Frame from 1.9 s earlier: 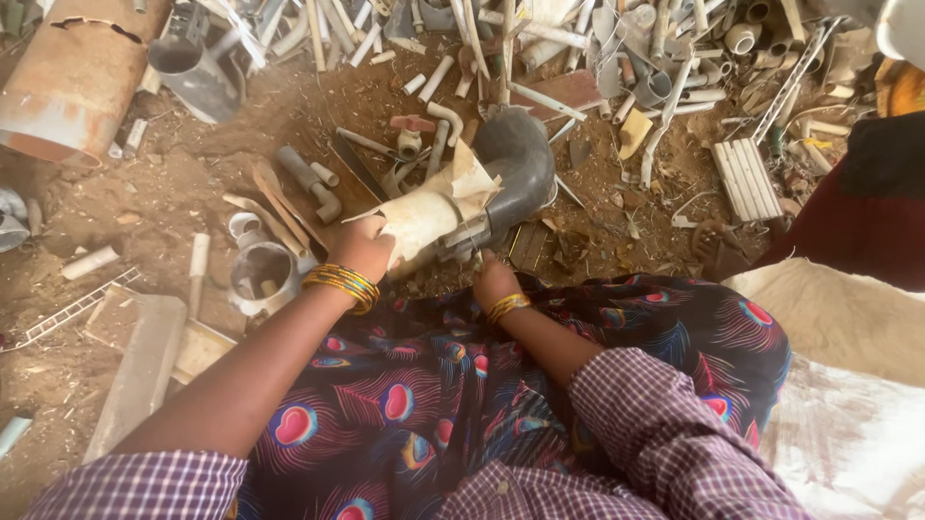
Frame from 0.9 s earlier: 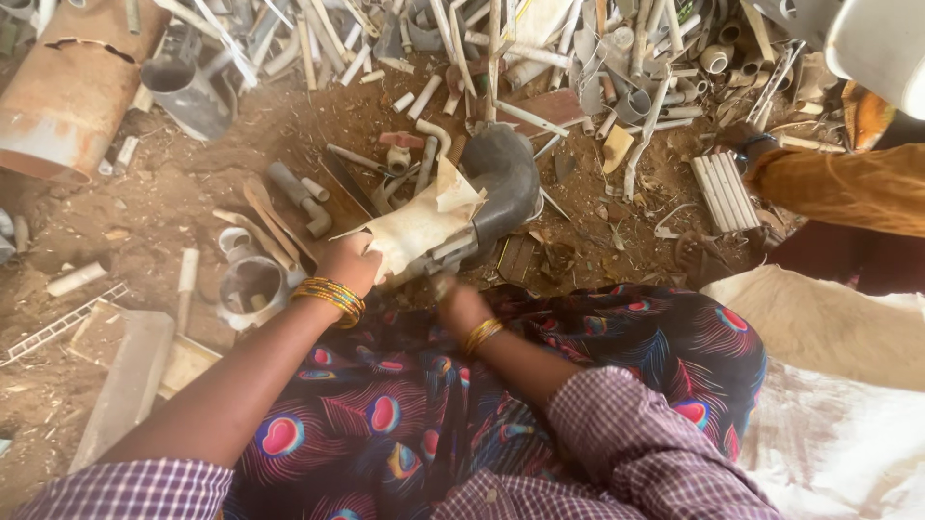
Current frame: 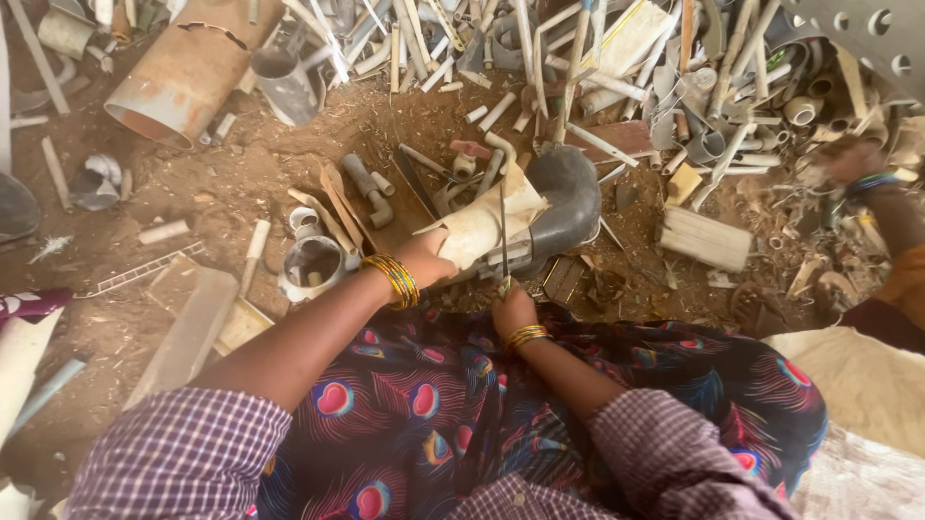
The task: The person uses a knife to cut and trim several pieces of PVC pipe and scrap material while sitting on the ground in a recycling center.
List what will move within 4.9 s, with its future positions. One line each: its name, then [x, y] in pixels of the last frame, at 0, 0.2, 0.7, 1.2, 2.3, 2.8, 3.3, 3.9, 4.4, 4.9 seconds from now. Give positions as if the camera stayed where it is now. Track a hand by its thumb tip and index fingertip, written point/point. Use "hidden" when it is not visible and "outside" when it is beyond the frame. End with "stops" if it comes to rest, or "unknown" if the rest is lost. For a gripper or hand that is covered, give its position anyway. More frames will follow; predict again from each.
long-bladed knife: [504, 243] [464, 256] [462, 263] [471, 249] [480, 244] [530, 238] [505, 243] [490, 255] [486, 239] [528, 259]
broken cream PVC pipe shard: [484, 220] [492, 217] [506, 218] [513, 227] [512, 223] [506, 227] [493, 235] [455, 238] [475, 233] [479, 234]
left hand: [457, 267]/[451, 233] [455, 269]/[460, 240] [453, 261]/[456, 224] [453, 248]/[468, 225] [448, 240]/[459, 212] [488, 257]/[488, 241] [467, 244]/[464, 247] [411, 209]/[405, 216] [435, 220]/[436, 220] [438, 211]/[441, 213]
right hand: [488, 304]/[491, 302] [480, 303]/[477, 295] [469, 307]/[468, 294] [472, 297]/[471, 287] [488, 290]/[492, 285] [520, 280]/[529, 282] [496, 280]/[504, 284] [505, 291]/[516, 280] [512, 277]/[523, 286] [540, 286]/[549, 285]

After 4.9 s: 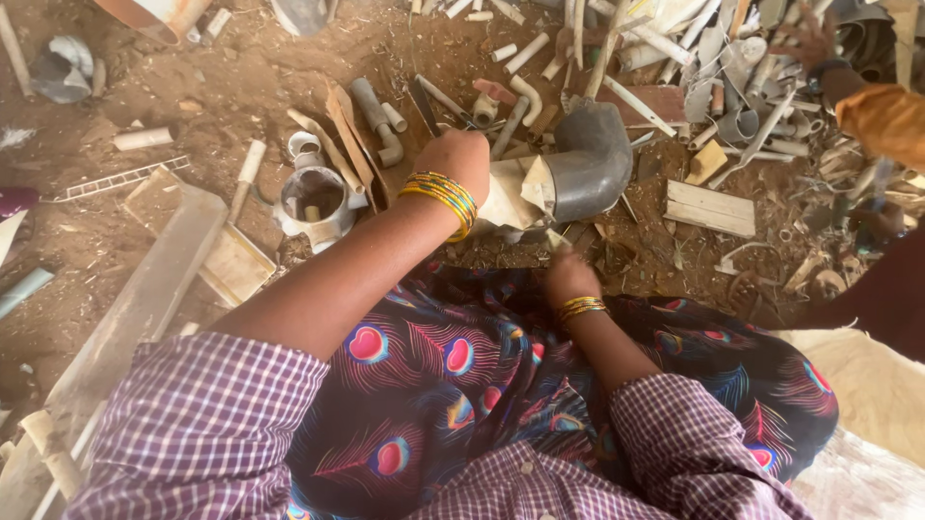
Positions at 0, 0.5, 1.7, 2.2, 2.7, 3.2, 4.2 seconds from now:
long-bladed knife: [546, 228] [543, 227] [524, 196] [556, 198] [552, 204] [566, 150] [603, 185]
broken cream PVC pipe shard: [512, 195] [515, 201] [541, 156] [550, 151] [552, 150] [550, 184] [533, 184]
left hand: [471, 162]/[473, 164] [479, 166]/[478, 171] [475, 170]/[489, 163] [494, 163]/[480, 164] [495, 170]/[481, 170] [525, 207]/[531, 200] [494, 175]/[490, 177]
right hand: [555, 258]/[563, 258] [556, 256]/[558, 263] [531, 238]/[539, 226] [535, 229]/[538, 235] [548, 223]/[550, 228] [554, 217]/[573, 197] [596, 220]/[604, 205]

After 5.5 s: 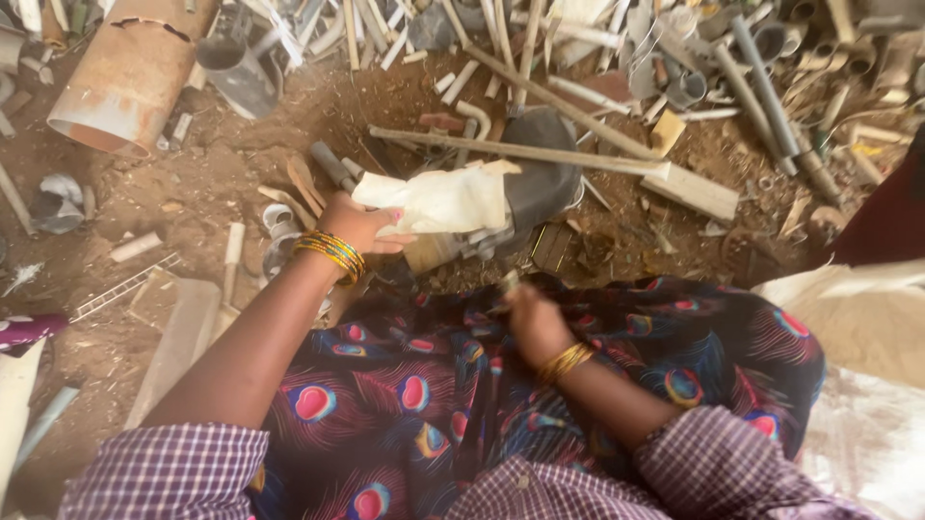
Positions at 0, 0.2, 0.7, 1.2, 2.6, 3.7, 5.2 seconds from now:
long-bladed knife: [507, 274] [502, 227] [457, 257] [508, 234] [577, 256] [516, 239] [538, 245]
broken cream PVC pipe shard: [437, 199] [429, 196] [444, 207] [426, 201] [457, 224] [442, 241] [415, 210]
left hand: [396, 210]/[393, 207] [393, 211]/[395, 211] [400, 221]/[391, 219] [385, 216]/[377, 214] [398, 232]/[417, 231] [391, 248]/[406, 250] [351, 189]/[331, 154]
right hand: [514, 287]/[517, 282] [516, 283]/[522, 289] [495, 302]/[498, 281] [527, 285]/[535, 285] [581, 282]/[594, 266] [547, 270]/[542, 244] [550, 269]/[548, 248]

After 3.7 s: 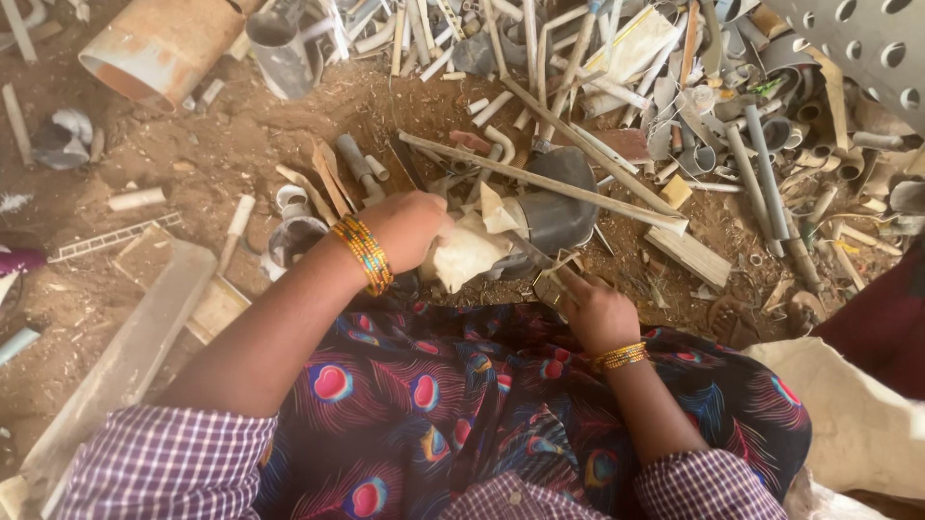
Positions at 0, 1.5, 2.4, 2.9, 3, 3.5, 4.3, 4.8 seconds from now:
long-bladed knife: [538, 256] [558, 267] [564, 263] [559, 260] [566, 258] [563, 253] [546, 273] [522, 244]
broken cream PVC pipe shard: [474, 243] [447, 209] [456, 199] [454, 195] [452, 194] [453, 197] [451, 200] [453, 206]
left hand: [424, 240]/[437, 245] [392, 177]/[378, 139] [391, 173]/[400, 153] [393, 193]/[406, 159] [391, 192]/[405, 160] [391, 196]/[405, 162] [392, 195]/[408, 165] [380, 194]/[405, 173]
right hand: [563, 291]/[562, 266] [566, 291]/[565, 271] [567, 286]/[569, 268] [568, 283]/[567, 266] [568, 282]/[570, 269] [564, 272]/[565, 261] [567, 287]/[563, 279] [562, 277]/[561, 269]

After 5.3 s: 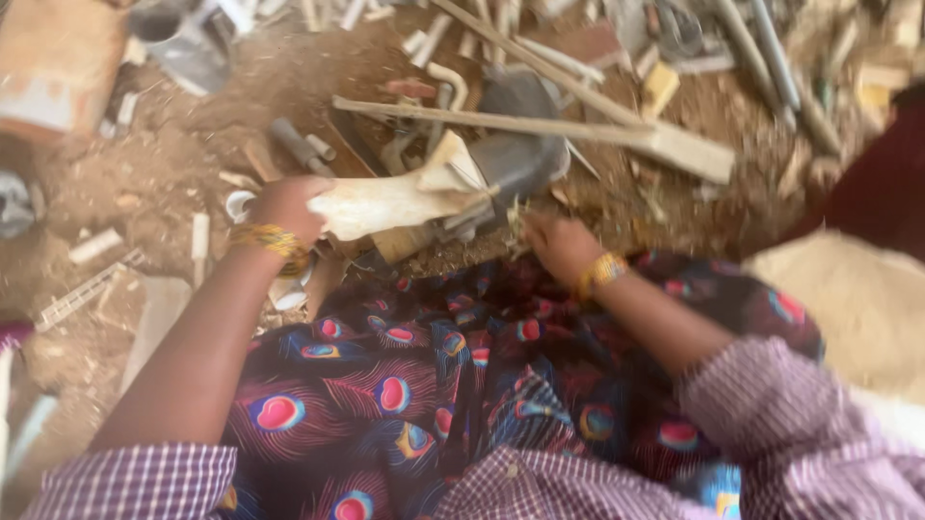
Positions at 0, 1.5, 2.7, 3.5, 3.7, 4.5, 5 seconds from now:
long-bladed knife: [515, 214] [501, 217] [503, 206] [498, 218] [516, 221] [444, 219] [451, 204]
broken cream PVC pipe shard: [402, 198] [388, 191] [397, 203] [394, 190] [380, 202] hidden hidden
left hand: [320, 216]/[328, 183] [317, 214]/[331, 178] [327, 213]/[336, 205] [329, 214]/[339, 196] [306, 216]/[327, 194] [156, 463]/[143, 460] [196, 244]/[167, 218]
right hand: [528, 219]/[529, 209] [542, 239]/[544, 231] [530, 244]/[536, 238] [526, 256]/[527, 232] [523, 244]/[528, 234] [489, 263]/[489, 237] [497, 252]/[494, 234]

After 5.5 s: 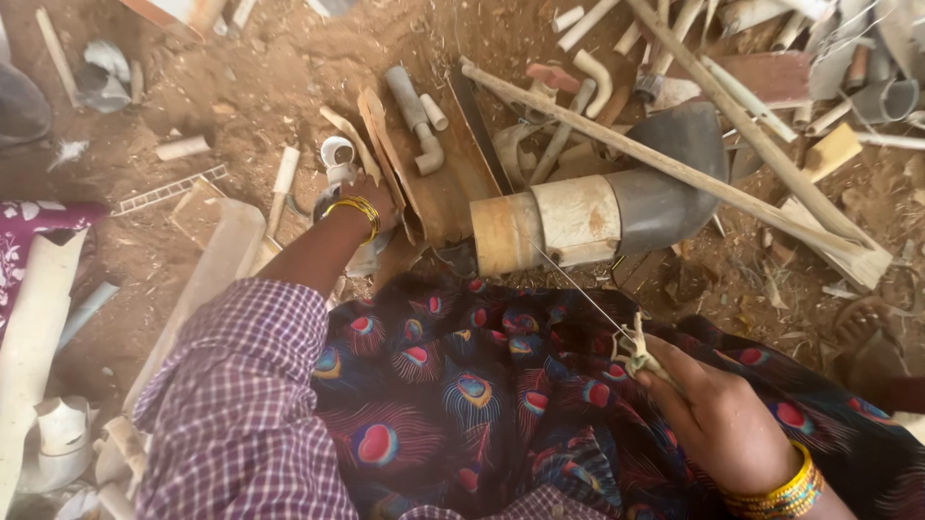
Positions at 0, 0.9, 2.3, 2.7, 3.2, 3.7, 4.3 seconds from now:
long-bladed knife: [593, 303] [678, 226] [584, 318] [598, 253] [564, 249] [608, 281] [581, 295]
thin bent cream pipe piece: [354, 143] [513, 158] [565, 195] [588, 227] [579, 231] [548, 195] [558, 199]
left hand: [401, 208]/[381, 178] [417, 181]/[434, 168] [536, 249]/[522, 234] [530, 241]/[528, 220] [535, 244]/[529, 220] [473, 227]/[477, 205] [488, 246]/[488, 242]
right hand: [646, 383]/[644, 337] [678, 342]/[683, 320] [587, 351]/[594, 325] [593, 342]/[599, 317] [581, 333]/[589, 306] [596, 307]/[608, 287] [593, 315]/[593, 302]

